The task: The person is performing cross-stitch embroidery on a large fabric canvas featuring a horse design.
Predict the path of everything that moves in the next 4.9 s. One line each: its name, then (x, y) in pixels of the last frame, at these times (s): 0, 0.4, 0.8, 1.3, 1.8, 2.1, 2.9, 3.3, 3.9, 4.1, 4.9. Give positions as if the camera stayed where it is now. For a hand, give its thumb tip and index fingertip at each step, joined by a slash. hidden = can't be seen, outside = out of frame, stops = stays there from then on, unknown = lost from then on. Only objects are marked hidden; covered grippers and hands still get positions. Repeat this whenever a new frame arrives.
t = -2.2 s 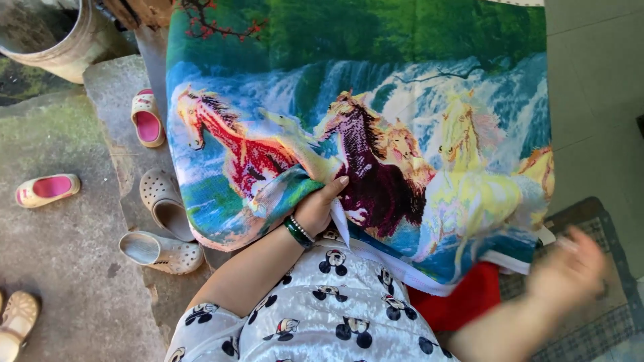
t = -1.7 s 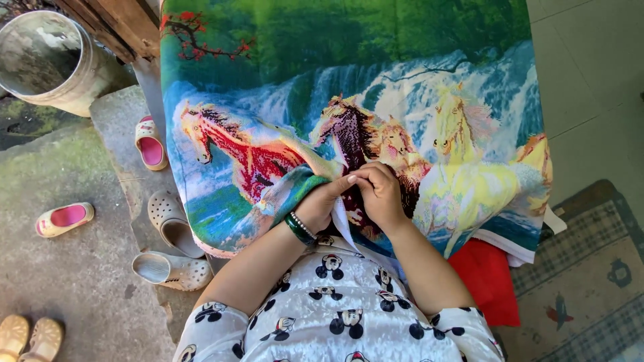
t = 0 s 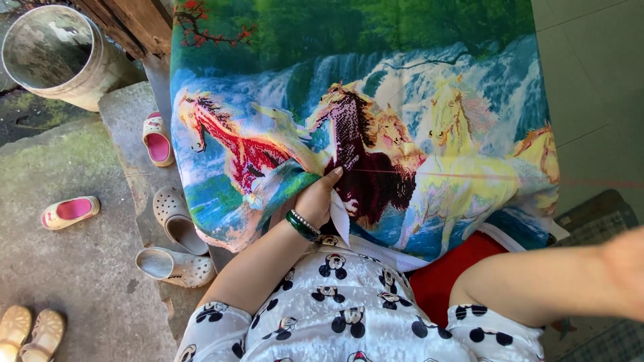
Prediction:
needle with red thread: hidden (520, 195) (354, 184) (353, 184) (351, 182) stops
left hand: (342, 166)/(339, 165) (362, 164)/(339, 161) (361, 165)/(339, 162) (352, 161)/(336, 157) (357, 163)/(345, 162) (352, 162)/(345, 164) (356, 163)/(354, 170) (353, 155)/(347, 166) (350, 163)/(347, 172) (351, 168)/(351, 178) (359, 159)/(355, 168)

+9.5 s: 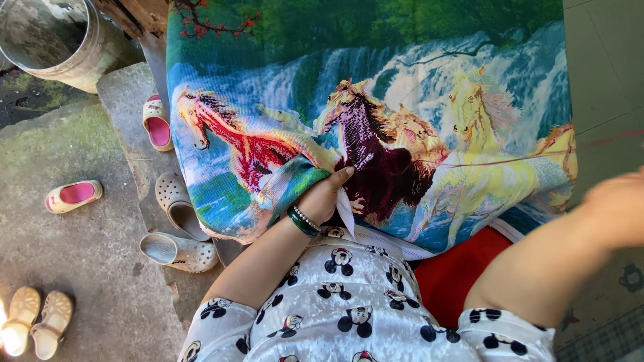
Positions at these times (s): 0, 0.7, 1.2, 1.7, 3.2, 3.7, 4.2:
needle with red thread: hidden (366, 176) (364, 175) (366, 179) (349, 167) (418, 172) (505, 178)
left hand: (350, 163)/(344, 155) (361, 168)/(354, 156) (362, 168)/(355, 155) (360, 163)/(359, 159) (348, 169)/(356, 164) (339, 163)/(344, 153) (343, 162)/(344, 152)

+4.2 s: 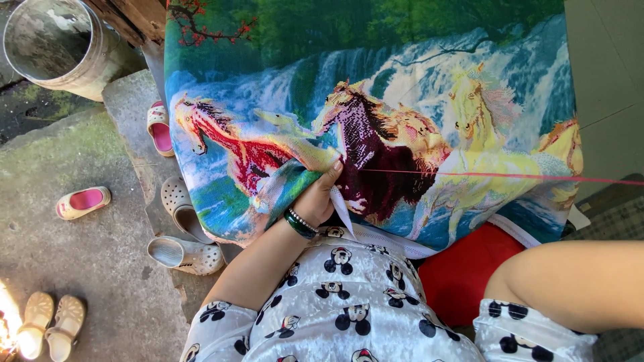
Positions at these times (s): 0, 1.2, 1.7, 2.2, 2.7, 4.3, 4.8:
horse-design cross-stitch canvas: (369, 117) (368, 113) (371, 108) (371, 103) (373, 107) (363, 110) (365, 109)
needle with red thread: (503, 176) (358, 119) (358, 121) (358, 112) (359, 131) hidden (366, 167)
left hand: (342, 164)/(343, 153) (324, 150)/(344, 125) (314, 144)/(334, 107) (314, 141)/(332, 107) (341, 133)/(334, 106) (356, 195)/(348, 146) (260, 279)/(249, 291)
right hand: (630, 174)/(620, 158) (358, 128)/(359, 126) (358, 133)/(357, 127) (358, 129)/(357, 120) (364, 137)/(360, 132) unknown

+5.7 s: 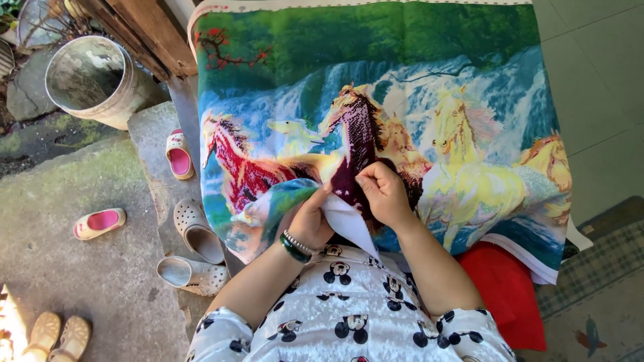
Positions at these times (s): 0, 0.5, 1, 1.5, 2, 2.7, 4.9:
horse-design cross-stitch canvas: (376, 125) (373, 129) (371, 130) (370, 131) (371, 131) (369, 134) (368, 135)
needle with red thread: (357, 178) (353, 197) (366, 179) (357, 184) (356, 183) (356, 185) (481, 249)
left hand: (331, 186)/(342, 185) (341, 172)/(349, 183) (338, 166)/(343, 182) (344, 172)/(345, 193) (346, 172)/(347, 193) (351, 179)/(350, 187) (340, 163)/(345, 175)
right hand: (358, 178)/(357, 180) (354, 196)/(352, 198) (373, 177)/(366, 175) (362, 185)/(358, 182) (363, 182)/(358, 183) (359, 181)/(357, 182) (640, 313)/(629, 304)

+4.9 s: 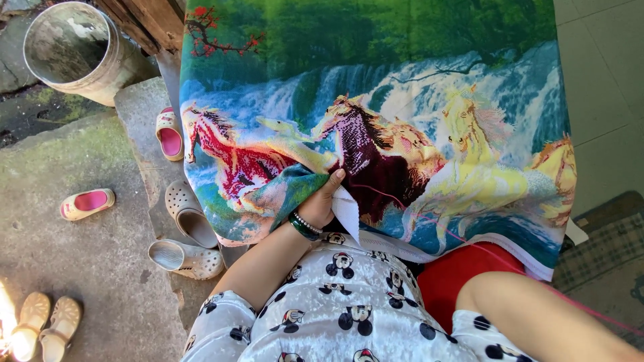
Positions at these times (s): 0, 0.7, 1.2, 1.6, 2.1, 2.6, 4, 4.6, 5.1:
needle with red thread: (483, 249) (355, 176) (356, 176) (355, 178) (354, 177) (347, 172) (357, 181) stops
left hand: (341, 157)/(346, 170) (347, 171)/(350, 178) (347, 167)/(350, 176) (354, 173)/(350, 174) (352, 174)/(348, 170) (344, 174)/(349, 173) (352, 174)/(346, 184) (351, 175)/(348, 176) (350, 176)/(349, 177)
right hand: (643, 323)/(633, 313) (361, 178)/(356, 176) (362, 175)/(359, 172) (362, 173)/(358, 175) (359, 174)/(357, 175) (347, 176)/(344, 177) (361, 182)/(356, 179) (360, 180)/(358, 177) (359, 176)/(357, 176)

